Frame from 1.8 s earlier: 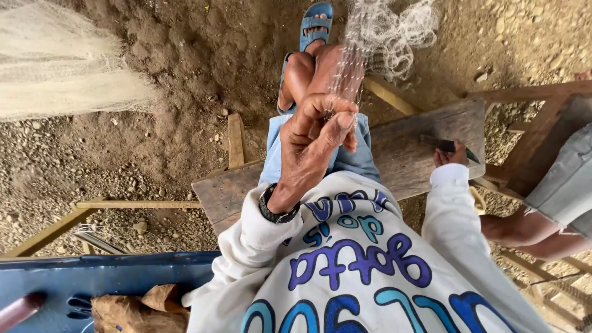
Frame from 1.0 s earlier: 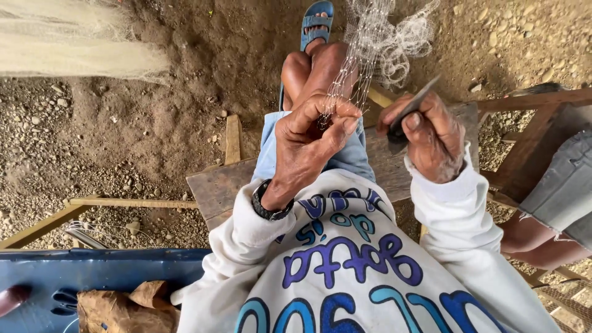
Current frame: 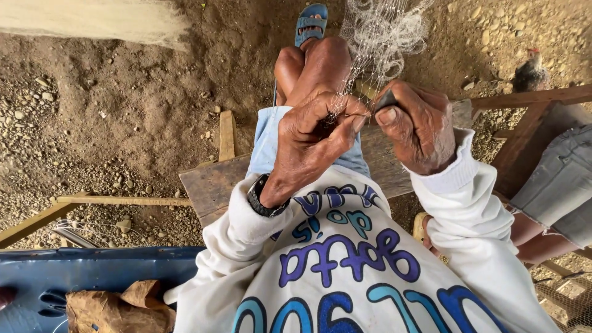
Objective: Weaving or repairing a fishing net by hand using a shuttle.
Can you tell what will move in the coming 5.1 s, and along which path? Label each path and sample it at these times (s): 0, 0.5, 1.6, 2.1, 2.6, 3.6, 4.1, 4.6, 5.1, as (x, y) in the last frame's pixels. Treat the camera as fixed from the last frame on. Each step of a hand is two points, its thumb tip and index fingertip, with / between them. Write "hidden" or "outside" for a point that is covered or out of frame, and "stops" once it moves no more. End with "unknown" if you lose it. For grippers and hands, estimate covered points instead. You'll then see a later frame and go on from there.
dark pointed knife: (385, 100) (382, 101) (419, 134) (395, 127) (401, 116) (399, 118) (383, 153) (400, 113) (391, 111)
white nylon fishing net: (377, 41) (376, 44) (374, 45) (385, 45) (385, 46) (385, 49) (385, 51) (379, 52) (380, 52)
left hand: (366, 120)/(367, 112) (367, 121)/(369, 113) (366, 130)/(365, 119) (375, 121)/(376, 110) (381, 127)/(383, 110) (376, 131)/(379, 117) (373, 127)/(377, 112) (365, 119)/(367, 104) (365, 123)/(371, 111)
right hand: (371, 109)/(374, 110) (383, 105)/(375, 117) (392, 140)/(389, 140) (376, 137)/(382, 113) (403, 125)/(386, 116) (397, 122)/(384, 118) (377, 151)/(365, 163) (376, 133)/(375, 121) (372, 125)/(374, 114)

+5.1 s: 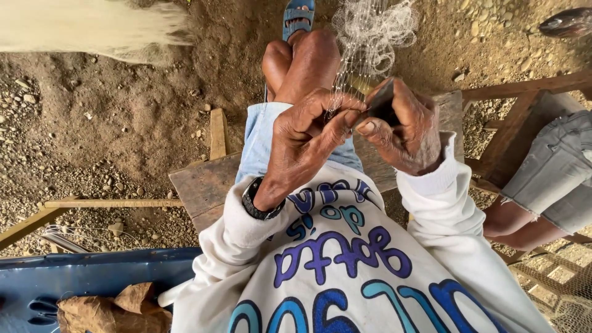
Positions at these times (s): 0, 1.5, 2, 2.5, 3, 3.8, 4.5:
dark pointed knife: (382, 102) (376, 103) (374, 106) (391, 120) (392, 111) stops
left hand: (355, 115)/(361, 102) (358, 119)/(360, 119) (360, 124)/(359, 126) (364, 118)/(368, 108) (362, 124)/(366, 111) (369, 124)/(369, 108) (371, 126)/(377, 113)
right hand: (363, 117)/(366, 106) (366, 111)/(368, 126) (369, 114)/(367, 129) (371, 119)/(368, 129) (382, 115)/(373, 108) (396, 112)/(378, 111) (388, 114)/(376, 111)

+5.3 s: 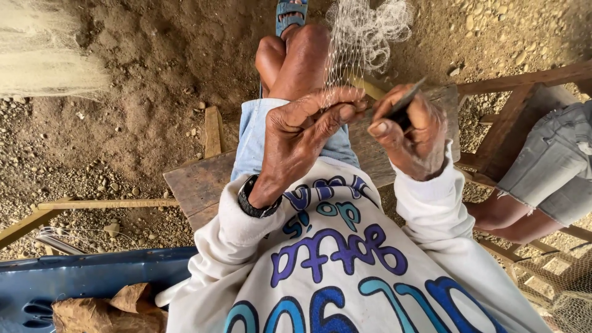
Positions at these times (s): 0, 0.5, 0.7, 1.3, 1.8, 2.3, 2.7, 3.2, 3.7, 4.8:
dark pointed knife: (401, 105) (411, 88) (395, 103) (377, 97) (374, 98) (372, 100) (372, 102) (379, 141) (384, 118) (382, 105)
left hand: (357, 109)/(363, 92) (353, 110)/(359, 97) (355, 111)/(363, 98) (347, 115)/(358, 104) (353, 111)/(361, 105) (354, 112)/(363, 103) (358, 113)/(362, 111) (359, 118)/(365, 109) stops
right hand: (373, 122)/(374, 119) (377, 109)/(382, 104) (363, 125)/(372, 111) (361, 127)/(366, 113) (364, 123)/(365, 118) (366, 123)/(365, 127) (368, 117)/(364, 130) (372, 136)/(358, 153) (369, 131)/(371, 109) (373, 106)/(371, 107)

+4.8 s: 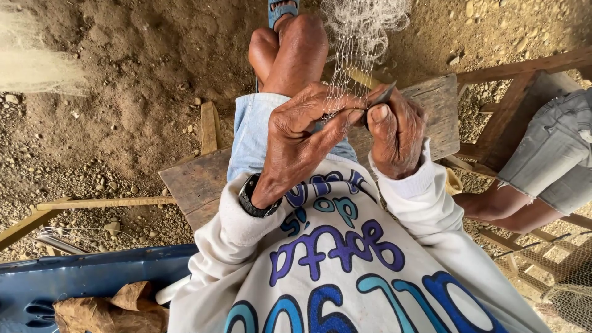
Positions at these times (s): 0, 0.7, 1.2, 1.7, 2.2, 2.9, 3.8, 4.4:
dark pointed knife: (379, 98) (382, 131) (397, 74) (410, 57) (405, 50) (387, 71) (378, 89) (373, 88)
white nylon fishing net: (361, 32) (356, 31) (355, 25) (349, 21) (348, 23) (354, 22) (357, 24) (358, 27)
left hand: (357, 115)/(360, 102) (352, 108)/(358, 92) (343, 109)/(348, 87) (328, 89)/(339, 84) (337, 97)/(341, 88) (347, 94)/(350, 84) (357, 94)/(359, 81) (351, 95)/(356, 84)
right hand: (370, 99)/(368, 100) (377, 115)/(368, 99) (360, 86)/(357, 78) (374, 71)/(365, 81) (360, 60)/(355, 73) (388, 76)/(373, 73) (355, 107)/(360, 86) (354, 104)/(352, 92)

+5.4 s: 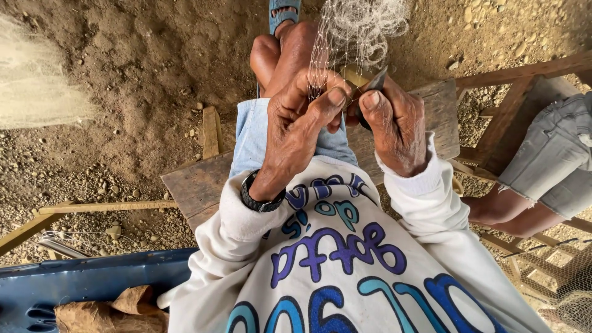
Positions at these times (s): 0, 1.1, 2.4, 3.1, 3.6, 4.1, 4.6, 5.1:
dark pointed knife: (372, 90) (368, 97) (363, 97) (395, 102) (375, 97) (388, 90) (390, 74) (370, 86)
white nylon fishing net: (354, 32) (347, 37) (344, 40) (343, 34) (343, 39) (345, 38) (343, 34) (338, 28)
left hand: (343, 92)/(345, 91) (345, 93)/(351, 94) (358, 90)/(355, 104) (336, 85)/(346, 86) (337, 85)/(356, 82) (342, 96)/(341, 105) (346, 99)/(346, 105) (357, 104)/(358, 111)
right hand: (367, 95)/(350, 94) (364, 102)/(341, 92) (350, 97)/(338, 111) (379, 115)/(372, 103) (342, 110)/(351, 104) (368, 101)/(372, 103) (363, 100)/(364, 102) (348, 110)/(353, 100)

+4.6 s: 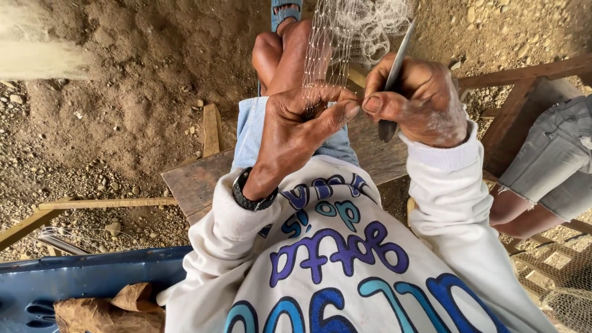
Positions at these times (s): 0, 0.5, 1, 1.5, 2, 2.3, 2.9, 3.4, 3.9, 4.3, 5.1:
dark pointed knife: (395, 76) (375, 88) (369, 90) (368, 99) (368, 98) (366, 98) (363, 98) (363, 99) (361, 99) (363, 122) (393, 95)
left hand: (352, 101)/(351, 107) (363, 106)/(363, 113) (362, 104)/(364, 112) (367, 108)/(368, 119) (365, 109)/(365, 119) (368, 112)/(367, 115) (362, 109)/(366, 105) (348, 109)/(353, 106) (349, 98)/(354, 98) (349, 99)/(356, 93) (353, 104)/(355, 91)
right hand: (368, 102)/(368, 104) (352, 112)/(358, 101) (367, 88)/(354, 114) (355, 96)/(340, 114) (365, 95)/(357, 129) (364, 92)/(355, 131) (353, 93)/(352, 134) (363, 103)/(349, 116) (350, 92)/(350, 131) (357, 121)/(353, 157) (354, 101)/(361, 95)

